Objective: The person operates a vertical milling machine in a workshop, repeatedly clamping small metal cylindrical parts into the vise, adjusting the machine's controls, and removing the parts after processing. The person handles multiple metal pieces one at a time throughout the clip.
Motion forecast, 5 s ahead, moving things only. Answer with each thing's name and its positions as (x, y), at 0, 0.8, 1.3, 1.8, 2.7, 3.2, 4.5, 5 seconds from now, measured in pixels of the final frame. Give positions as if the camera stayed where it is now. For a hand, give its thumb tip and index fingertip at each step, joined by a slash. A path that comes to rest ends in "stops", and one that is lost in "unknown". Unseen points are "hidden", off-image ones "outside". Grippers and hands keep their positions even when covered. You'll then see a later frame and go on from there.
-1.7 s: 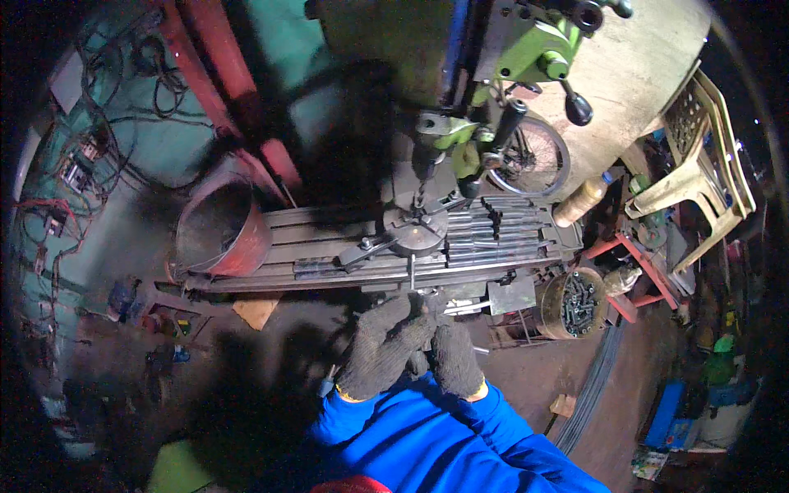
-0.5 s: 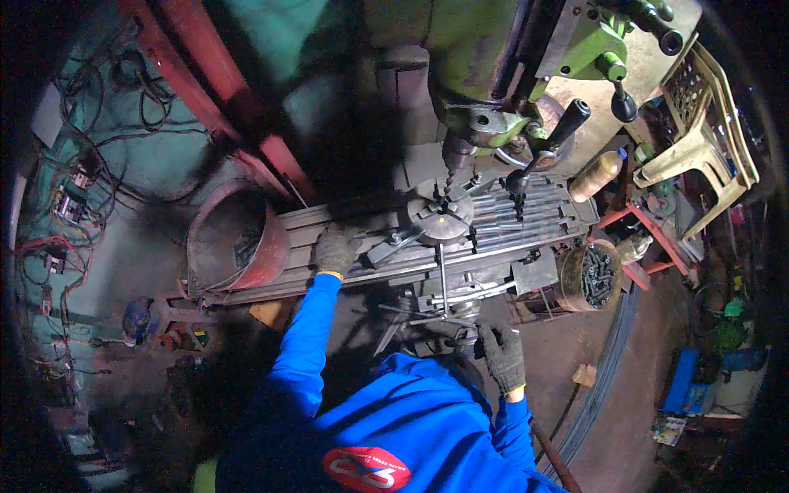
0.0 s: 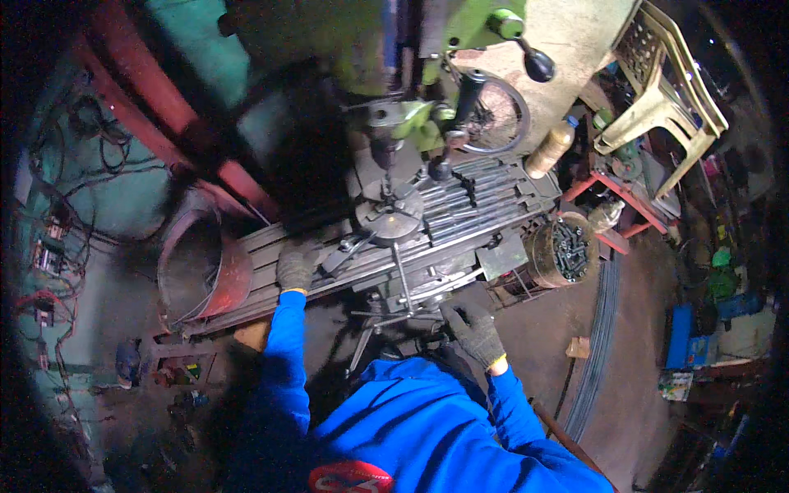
short metal cylinder: hidden (433, 206) (416, 212) (395, 205) stops
T-handle chuck key: (404, 285) (404, 285) (404, 285) (408, 296) (395, 273) (395, 283) (404, 265) (419, 282)
left hand: (317, 256)/(312, 244) (348, 343)/(332, 342) (360, 345)/(355, 335) (382, 317)/(381, 313) (401, 305)/(408, 292) (405, 300)/(414, 287) (411, 277)/(416, 268) (405, 305)/(413, 291)
right hand: (451, 310)/(449, 306) (437, 220)/(431, 212) (408, 220)/(416, 208) (392, 209)/(402, 197) (403, 321)/(413, 307) (424, 312)/(396, 316) (412, 294)/(418, 274) (404, 328)/(414, 299)

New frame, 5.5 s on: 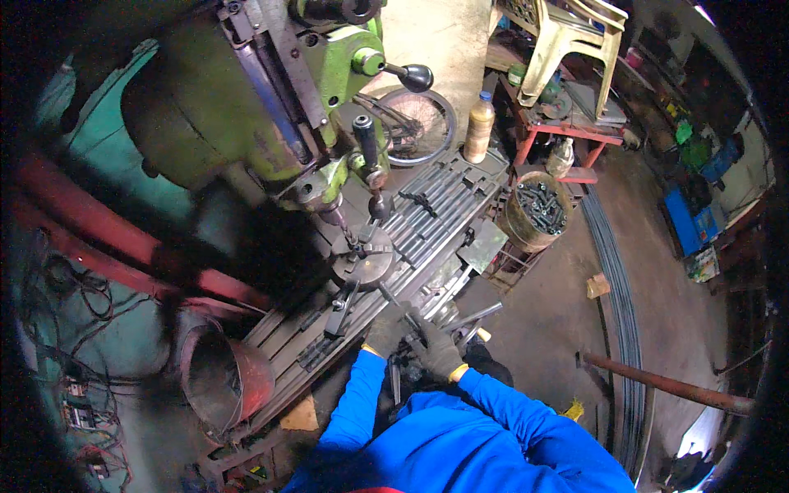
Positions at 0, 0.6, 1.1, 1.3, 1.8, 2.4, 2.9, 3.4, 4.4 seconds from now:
feed lever with black knob: hidden hidden hidden hidden outside (416, 56) (361, 56) (371, 71) hidden
left hand: (411, 322)/(412, 309) (408, 311)/(411, 312) (421, 331)/(417, 324) (428, 342)/(426, 329) (420, 332)/(419, 323) (417, 329)/(414, 331) (420, 327)/(413, 335) (414, 329)/(411, 323) (418, 332)/(414, 323)
right hand: (421, 342)/(413, 316) (440, 342)/(433, 326) (423, 354)/(423, 345) (442, 331)/(444, 332) outside (452, 102)/(456, 92) (348, 76)/(354, 69) (379, 101)/(386, 83) (493, 285)/(479, 275)

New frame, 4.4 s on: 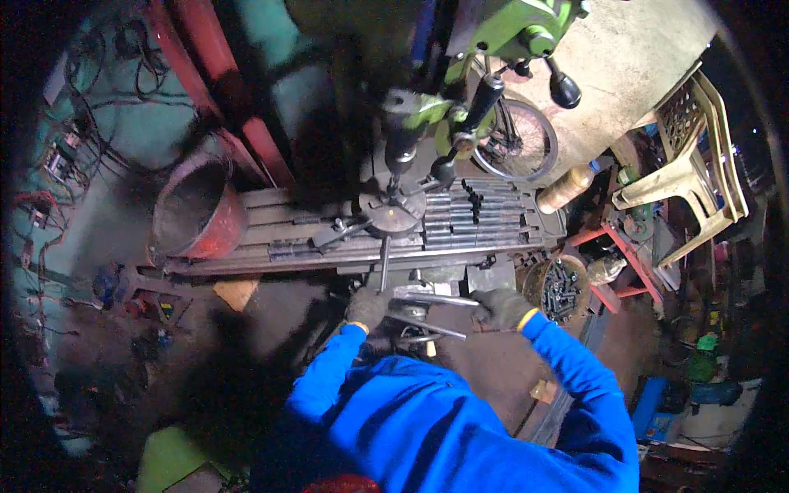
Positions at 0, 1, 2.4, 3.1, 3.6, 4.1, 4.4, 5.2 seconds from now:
T-handle chuck key: (383, 270) (389, 264) (380, 264) (367, 270) (384, 262) (361, 273) (387, 263) (387, 263)
steel extension pipe: (438, 299) (422, 311) (456, 324) stops
feed lever with black knob: hidden hidden (567, 47) (552, 24) (574, 32) (524, 11) (575, 23) (658, 24)
left hand: (384, 302)/(387, 292) (396, 290)/(397, 294) (386, 297)/(379, 293) (373, 302)/(373, 298) (387, 297)/(386, 291) (368, 298)/(365, 298) (389, 290)/(384, 290) (391, 294)/(393, 290)
right hand: (475, 318)/(471, 299) (456, 330)/(428, 306) outside outside (541, 39)/(536, 4) outside (543, 9)/outside unknown

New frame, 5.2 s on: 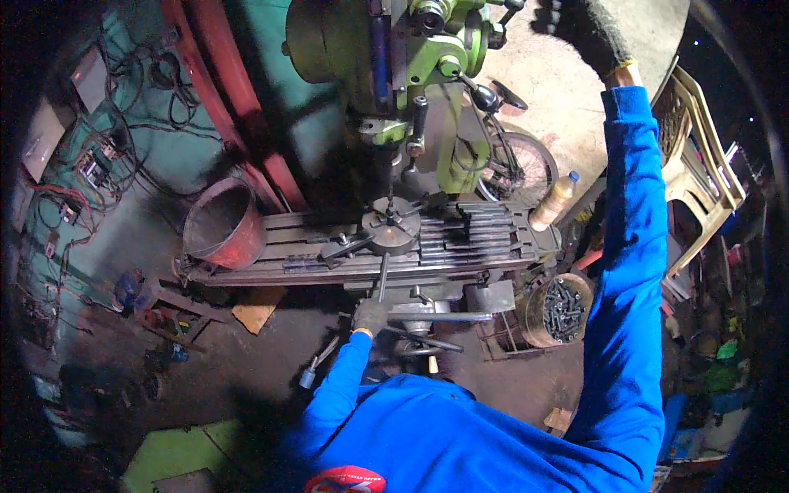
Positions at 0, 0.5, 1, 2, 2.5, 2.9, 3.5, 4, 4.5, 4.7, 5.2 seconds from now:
short metal cylinder: (390, 218) (390, 218) (390, 218) (390, 218) (390, 218) (390, 218) (380, 215) (382, 219) (387, 235) (379, 239) (390, 245)
T-handle chuck key: (381, 282) (370, 283) (380, 287) (391, 295) (378, 294) (377, 296) (382, 305) (378, 298) (373, 283) hidden hidden
steel extension pipe: (439, 317) (359, 304) (287, 289) (428, 315) (405, 294) stops
feed lever with black knob: (510, 15) outside outside outside outside outside outside outside hidden hidden hidden
left hand: (385, 310)/(388, 307) (366, 304)/(374, 301) (389, 313)/(388, 312) (397, 302)/(393, 308) (378, 290)/(389, 292) (381, 300)/(392, 294) (383, 297)/(388, 294) (353, 315)/(354, 309) (354, 274)/(355, 260) (367, 259)/(367, 239) (374, 265)/(370, 245)
right hand: outside (497, 181)/(496, 167) (270, 299)/(270, 287) (443, 323)/(447, 321) (350, 334)/(356, 324) (360, 338)/(363, 317) (392, 241)/(395, 227) (380, 235)/(390, 227) (388, 248)/(396, 237) (395, 259)/(406, 245) (395, 274)/(414, 252)

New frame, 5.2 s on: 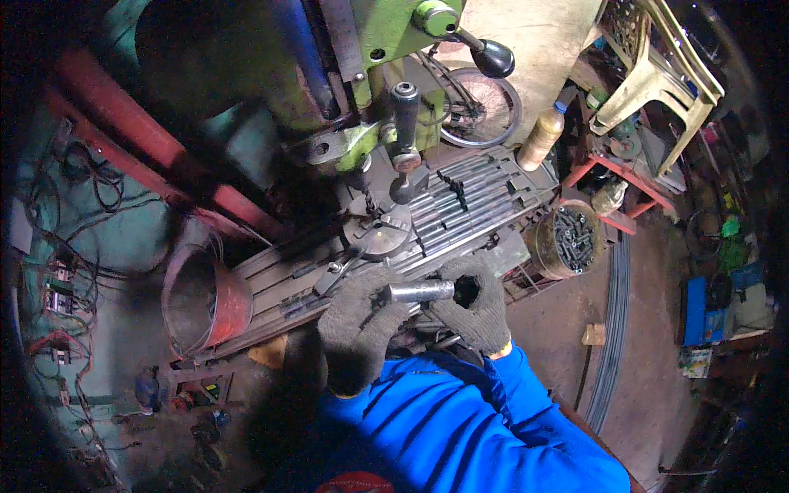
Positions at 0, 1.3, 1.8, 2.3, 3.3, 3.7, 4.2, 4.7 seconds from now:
short metal cylinder: (420, 292) (423, 294) (423, 292) (393, 289) (374, 223) stops
T-handle chuck key: hidden hidden hidden hidden (392, 281) (404, 310) (401, 303) (402, 299)
left hand: (402, 310)/(388, 286) (414, 312)/(397, 282) (417, 304)/(399, 278) (400, 298)/(385, 273) (375, 317)/(375, 310) (400, 271)/(390, 250) (384, 259)/(408, 238) (390, 257)/(395, 235)
right hand: (429, 308)/(441, 270) (436, 304)/(445, 269) (434, 298)/(434, 276) (392, 301)/(396, 269) (404, 286)/(412, 270) (398, 334)/(410, 320) (404, 331)/(400, 323) (402, 339)/(408, 322)

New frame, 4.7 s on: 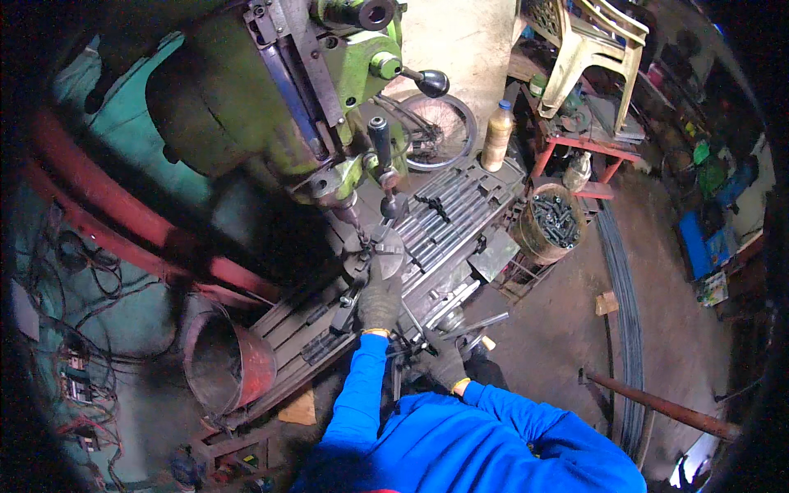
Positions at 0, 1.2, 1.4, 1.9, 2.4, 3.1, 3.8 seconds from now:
T-handle chuck key: (413, 320) (412, 321) (409, 317) (402, 309) (402, 312) (406, 314) (399, 317)
left hand: (391, 282)/(391, 261) (396, 274)/(375, 256) (390, 275)/(377, 256) (418, 329)/(419, 317) (408, 322)/(414, 319) (425, 347)/(424, 335) (422, 343)/(419, 335)
right hand: (423, 355)/(424, 337) (423, 351)/(430, 332) (423, 344)/(415, 347) (427, 340)/(414, 348) (412, 371)/(408, 353) (457, 332)/(457, 328) (459, 306)/(456, 300)

